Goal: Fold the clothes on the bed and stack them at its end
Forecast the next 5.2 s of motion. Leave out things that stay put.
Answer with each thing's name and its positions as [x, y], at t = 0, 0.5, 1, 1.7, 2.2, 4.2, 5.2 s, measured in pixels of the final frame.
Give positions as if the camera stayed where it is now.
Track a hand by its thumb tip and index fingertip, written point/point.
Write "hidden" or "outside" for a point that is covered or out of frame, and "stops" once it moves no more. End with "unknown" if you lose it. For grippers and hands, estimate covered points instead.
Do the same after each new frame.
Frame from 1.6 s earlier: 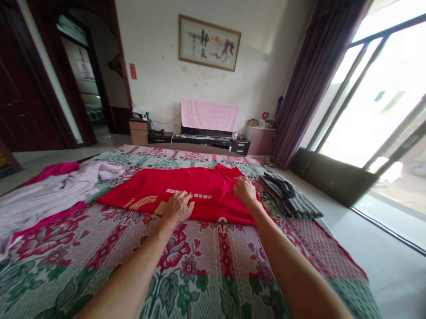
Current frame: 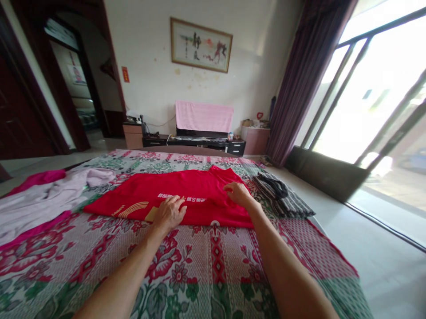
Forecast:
left hand: [184, 206]/[184, 201] [184, 205]/[185, 202] [187, 200]/[189, 196] [209, 198]/[210, 197] [209, 187]/[211, 188] [213, 198]/[212, 194] [180, 208]/[179, 202]
right hand: [229, 193]/[222, 191] [226, 188]/[220, 187] [242, 193]/[238, 195] [234, 196]/[233, 194] [238, 188]/[236, 190] unknown

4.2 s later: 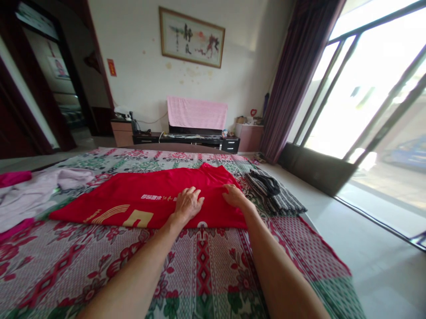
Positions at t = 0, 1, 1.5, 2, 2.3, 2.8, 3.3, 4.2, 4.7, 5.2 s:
red printed T-shirt: [168, 194] [167, 194] [168, 195] [168, 195] [168, 193] [166, 196] [168, 194] [167, 195] [167, 200] [170, 206]
left hand: [202, 198]/[201, 193] [165, 209]/[166, 203] [165, 210]/[165, 199] [149, 207]/[152, 203] [149, 207]/[152, 203] [108, 218]/[123, 213] [92, 214]/[107, 207] [87, 216]/[96, 219] [86, 220]/[94, 226] unknown

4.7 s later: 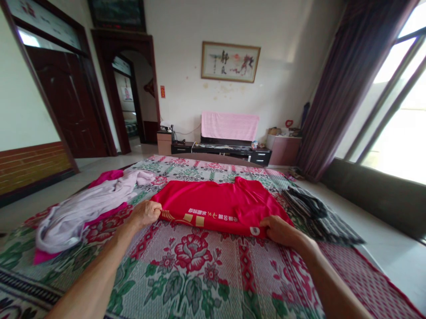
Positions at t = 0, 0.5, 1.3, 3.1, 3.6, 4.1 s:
red printed T-shirt: [212, 205] [213, 210] [213, 210] [212, 216] [213, 216] [214, 219]
right hand: [271, 233]/[266, 238] [261, 230]/[269, 237] [258, 223]/[256, 220] [259, 188]/[258, 188] [271, 196]/[267, 195] [252, 189]/[251, 188]

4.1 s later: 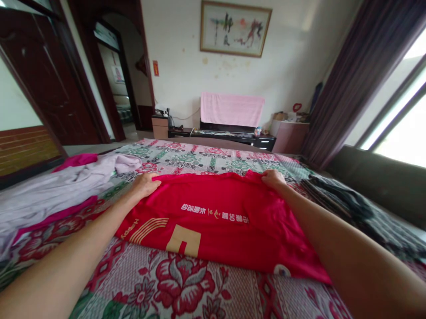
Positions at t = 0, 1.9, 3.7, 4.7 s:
right hand: [264, 179]/[261, 178] [280, 157]/[276, 154] [277, 171]/[278, 170] [284, 184]/[284, 184]

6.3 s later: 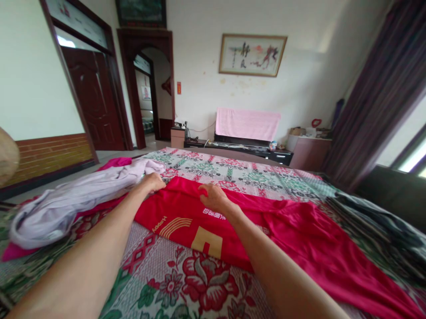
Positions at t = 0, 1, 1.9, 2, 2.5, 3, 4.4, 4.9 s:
left hand: [166, 187]/[163, 186] [164, 188]/[167, 181] [164, 188]/[170, 185] [165, 187]/[170, 186] [160, 184]/[167, 184] [179, 190]/[180, 187] [230, 200]/[233, 197] [239, 207]/[242, 208]
right hand: [204, 197]/[199, 191] [202, 197]/[198, 198] [198, 201]/[192, 203] [198, 202]/[193, 202] [195, 204]/[190, 201] [195, 203]/[192, 200] [269, 217]/[260, 213] [288, 209]/[280, 205]

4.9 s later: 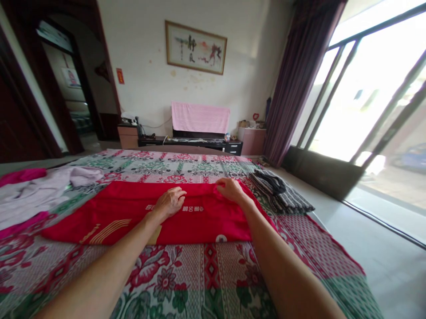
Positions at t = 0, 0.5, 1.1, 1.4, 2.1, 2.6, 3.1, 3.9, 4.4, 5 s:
left hand: [183, 196]/[187, 196] [183, 196]/[187, 196] [183, 196]/[187, 195] [182, 196]/[187, 195] [200, 189]/[200, 192] [222, 207]/[220, 205] [220, 212]/[220, 206] [218, 203]/[220, 206] [213, 192]/[214, 196] [215, 205]/[211, 194]
right hand: [219, 188]/[214, 186] [227, 194]/[222, 196] [221, 202]/[221, 205] [217, 192]/[214, 195] [222, 191]/[215, 188] [243, 193]/[242, 193] [245, 207]/[247, 207] [249, 206]/[247, 210] unknown

